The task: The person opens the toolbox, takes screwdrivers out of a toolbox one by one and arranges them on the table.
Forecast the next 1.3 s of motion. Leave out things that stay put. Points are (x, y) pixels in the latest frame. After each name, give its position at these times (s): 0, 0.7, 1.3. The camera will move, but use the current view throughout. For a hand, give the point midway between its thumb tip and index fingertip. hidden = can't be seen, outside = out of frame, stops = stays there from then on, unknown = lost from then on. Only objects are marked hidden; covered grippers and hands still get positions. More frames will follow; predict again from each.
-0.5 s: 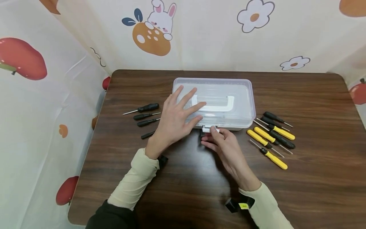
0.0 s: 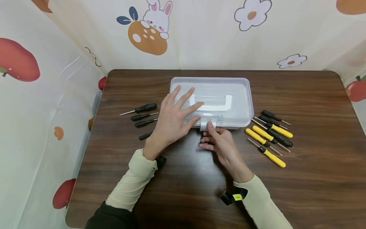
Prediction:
right hand: (209, 126) (207, 130) (205, 118)

